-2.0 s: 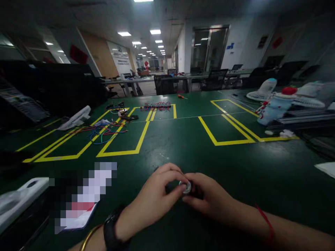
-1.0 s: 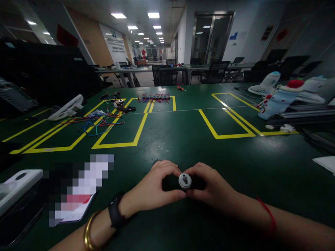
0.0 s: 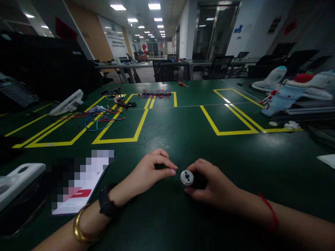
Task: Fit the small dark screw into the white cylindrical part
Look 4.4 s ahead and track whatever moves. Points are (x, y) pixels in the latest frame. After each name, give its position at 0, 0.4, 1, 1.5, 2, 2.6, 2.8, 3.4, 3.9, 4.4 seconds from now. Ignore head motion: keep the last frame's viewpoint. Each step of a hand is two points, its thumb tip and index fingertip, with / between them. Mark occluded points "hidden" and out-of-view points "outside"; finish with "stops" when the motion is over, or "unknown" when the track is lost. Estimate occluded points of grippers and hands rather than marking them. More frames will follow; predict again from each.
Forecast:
small dark screw: (177, 171) (176, 180) (176, 180) (178, 166) (186, 174) (186, 173) (187, 174) (174, 178) (176, 183) (176, 183)
left hand: (176, 171)/(178, 170) (173, 188)/(179, 173) (172, 192)/(176, 163) (176, 168)/(180, 163) (186, 179)/(195, 167) (185, 175)/(190, 168) (184, 174)/(190, 172) (172, 177)/(176, 176) (166, 177)/(173, 168) (170, 189)/(178, 176)
right hand: (191, 192)/(185, 178) (191, 189)/(186, 175) (200, 199)/(187, 168) (188, 189)/(184, 173) (186, 189)/(184, 174) (186, 190)/(184, 174) (186, 190)/(184, 175) (189, 190)/(183, 174) stops

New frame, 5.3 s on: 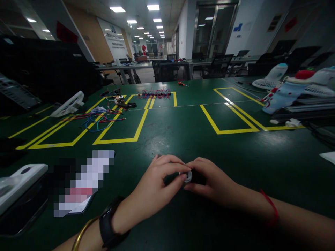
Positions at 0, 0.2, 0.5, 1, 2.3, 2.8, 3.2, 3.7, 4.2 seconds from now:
small dark screw: (186, 174) (186, 174) (186, 174) (186, 173) (175, 179) (179, 177) (187, 171) stops
left hand: (185, 177)/(194, 172) (173, 177)/(182, 159) (163, 160)/(169, 163) (181, 172)/(185, 166) (154, 152)/(158, 150) (178, 178)/(182, 176) (185, 173)/(191, 169) (181, 174)/(187, 156) (163, 159)/(166, 160)

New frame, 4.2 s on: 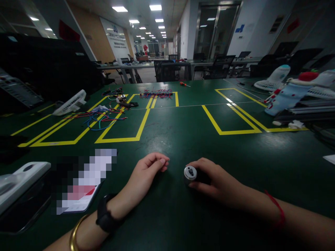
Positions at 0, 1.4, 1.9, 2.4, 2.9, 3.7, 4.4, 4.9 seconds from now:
small dark screw: (191, 172) (177, 181) (177, 180) (184, 167) (190, 172) (189, 171) (183, 161) (178, 179)
left hand: (165, 159)/(169, 160) (173, 177)/(179, 170) (168, 169)/(171, 165) (181, 168)/(186, 165) (187, 172)/(197, 168) (170, 161)/(173, 162) (179, 164)/(183, 163) (176, 181)/(181, 179)

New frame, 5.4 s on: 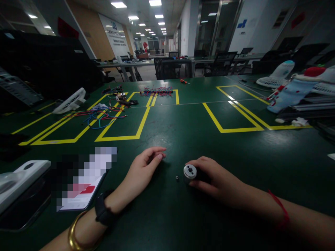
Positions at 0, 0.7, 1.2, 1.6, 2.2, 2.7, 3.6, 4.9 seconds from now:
small dark screw: (177, 178) (181, 165) (190, 171) (189, 170) (189, 170) (182, 157) (177, 179) (190, 171)
left hand: (163, 154)/(166, 150) (180, 167)/(184, 164) (188, 172)/(197, 167) (167, 156)/(169, 154) (182, 174)/(185, 164) (179, 160)/(182, 158) (167, 163)/(171, 163) (187, 174)/(196, 166)

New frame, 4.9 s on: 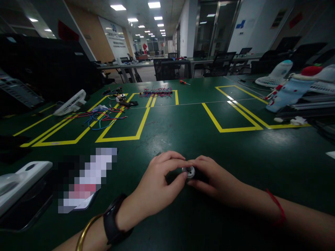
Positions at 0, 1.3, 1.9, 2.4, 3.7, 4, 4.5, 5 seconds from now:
small dark screw: (188, 170) (188, 169) (177, 178) (176, 178) (190, 169) stops
left hand: (186, 173)/(194, 165) (187, 166)/(191, 169) (176, 179)/(179, 177) (158, 152)/(160, 154) (190, 170)/(195, 165) (190, 170)/(199, 167) (171, 163)/(175, 166) (173, 167)/(178, 169)

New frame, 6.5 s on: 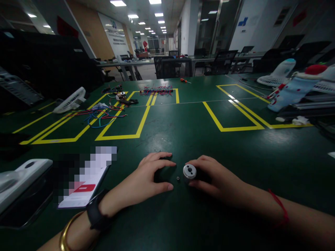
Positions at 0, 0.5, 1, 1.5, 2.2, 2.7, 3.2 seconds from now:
small dark screw: (178, 178) (179, 179) (190, 169) (189, 170) (189, 171) (178, 166) (178, 178)
left hand: (171, 185)/(177, 165) (175, 181)/(179, 176) (188, 169)/(194, 168) (164, 162)/(169, 163) (188, 174)/(192, 170) (175, 168)/(179, 165) (164, 166)/(172, 164)

